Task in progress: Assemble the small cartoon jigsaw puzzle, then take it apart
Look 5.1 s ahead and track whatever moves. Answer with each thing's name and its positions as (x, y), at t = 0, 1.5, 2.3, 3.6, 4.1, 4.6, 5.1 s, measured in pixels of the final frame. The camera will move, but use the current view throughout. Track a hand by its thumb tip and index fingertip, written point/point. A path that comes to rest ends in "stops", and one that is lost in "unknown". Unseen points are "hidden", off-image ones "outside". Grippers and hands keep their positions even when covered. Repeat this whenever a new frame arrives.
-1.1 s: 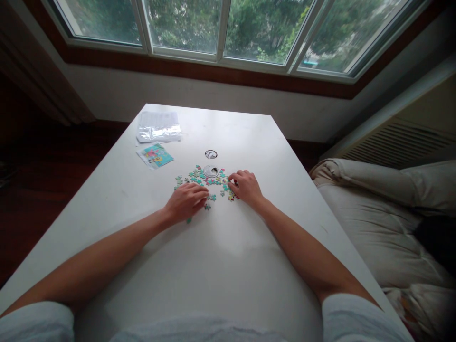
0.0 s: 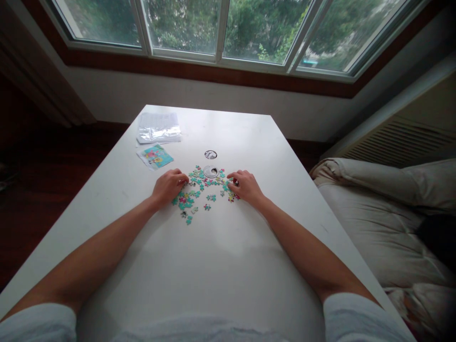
left hand: (185, 182)/(189, 183) (207, 207)/(212, 208) (193, 182)/(194, 183) (202, 194)/(205, 195) (202, 194)/(205, 195) (203, 194)/(205, 196) (205, 197)/(206, 198)
right hand: (230, 184)/(228, 181) (216, 193)/(216, 194) (218, 188)/(219, 190) (208, 204)/(211, 195) stops

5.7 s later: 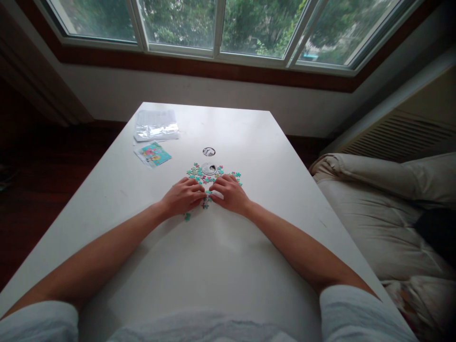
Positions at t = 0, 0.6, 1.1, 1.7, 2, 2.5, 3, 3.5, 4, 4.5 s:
left hand: (202, 199)/(208, 199) (193, 188)/(195, 190) (184, 216)/(177, 214) (197, 214)/(197, 211) (200, 228)/(204, 216) (200, 226)/(206, 211) (200, 225)/(206, 211) (204, 223)/(211, 210) stops
right hand: (209, 196)/(210, 193) (211, 197)/(211, 197) (214, 192)/(214, 191) (219, 185)/(216, 185) (240, 168)/(235, 168) (236, 173)/(234, 174) (225, 187)/(222, 185) (223, 186)/(228, 187) (221, 187)/(217, 183) (220, 189)/(218, 185)

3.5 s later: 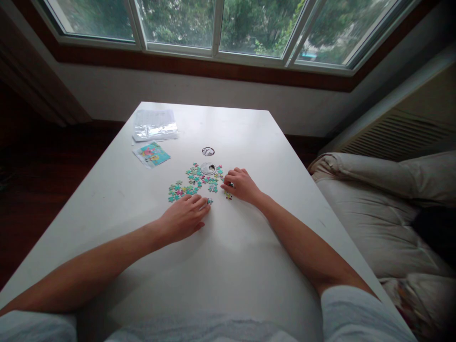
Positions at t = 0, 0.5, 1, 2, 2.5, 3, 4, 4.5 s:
left hand: (203, 223)/(210, 211) (203, 222)/(210, 207) (205, 220)/(210, 208) (200, 207)/(201, 211) (205, 214)/(209, 207) (206, 214)/(206, 209) (203, 206)/(200, 208) (206, 207)/(201, 210)
right hand: (222, 186)/(227, 187) (221, 187)/(216, 183) (220, 189)/(217, 185) (219, 190)/(217, 186) (219, 190)/(216, 186) (219, 190)/(217, 186) (243, 169)/(236, 169) (239, 171)/(236, 171)

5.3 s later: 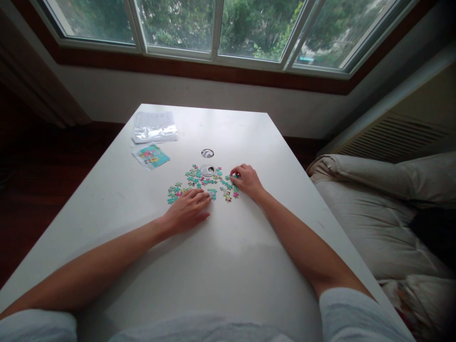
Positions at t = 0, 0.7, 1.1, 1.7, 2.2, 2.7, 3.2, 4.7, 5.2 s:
joined teal puzzle section: (212, 194) (211, 196) (211, 196) (209, 198) (215, 208) (215, 212) stops
left hand: (209, 213)/(213, 201) (207, 211)/(213, 200) (207, 211)/(213, 201) (206, 210)/(210, 205) (212, 221)/(215, 216) (201, 198)/(202, 181) (202, 197)/(200, 177) (182, 164)/(182, 164) (181, 167)/(183, 166)
right hand: (231, 177)/(231, 175) (227, 181)/(228, 179) (226, 182)/(225, 179) (224, 183)/(226, 181) (225, 181)/(225, 181) (217, 187)/(217, 173) (215, 186)/(215, 170) (221, 180)/(219, 174) (221, 183)/(218, 179)

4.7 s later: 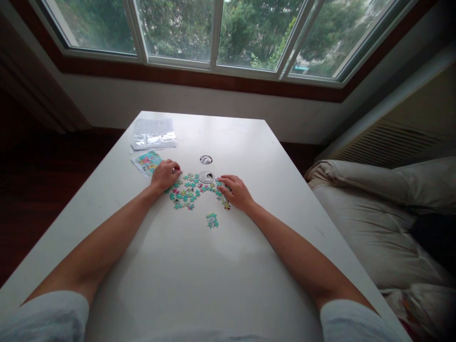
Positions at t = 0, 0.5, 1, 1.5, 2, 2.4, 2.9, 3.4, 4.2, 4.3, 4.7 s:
joined teal puzzle section: (212, 220) (212, 220) (212, 220) (212, 220) (212, 220) (212, 220) (212, 220) (212, 220) (212, 220) (213, 221) (210, 210)
left hand: (180, 171)/(180, 171) (179, 174)/(181, 173) (179, 174)/(179, 174) (187, 173)/(187, 175) (207, 198)/(206, 200) (209, 202)/(206, 201) (208, 191)/(204, 193) (209, 194)/(209, 195) (211, 201)/(211, 201) (213, 213)/(209, 210) (208, 201)/(205, 203)
right hand: (219, 188)/(217, 181) (218, 191)/(215, 186) (218, 191)/(215, 186) (218, 191)/(215, 186) (219, 190)/(215, 185) (219, 191)/(215, 187) (218, 193)/(216, 191) (218, 194)/(215, 195) (218, 187)/(219, 188) stops

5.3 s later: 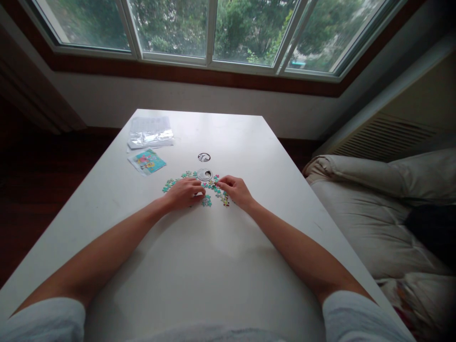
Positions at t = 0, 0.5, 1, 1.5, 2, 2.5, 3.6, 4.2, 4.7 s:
teal and dark puzzle piece: (214, 185) (212, 198) stops
left hand: (204, 196)/(203, 197) (199, 185)/(200, 187) (185, 177)/(189, 179) (179, 175)/(183, 177) (184, 177)/(188, 178) stops
right hand: (217, 184)/(217, 186) (213, 195)/(216, 198) (216, 196)/(220, 198) (216, 196)/(220, 198) (227, 181)/(227, 183) (236, 175)/(236, 177) (236, 179)/(230, 179) (232, 184)/(234, 185) (229, 188)/(232, 185)

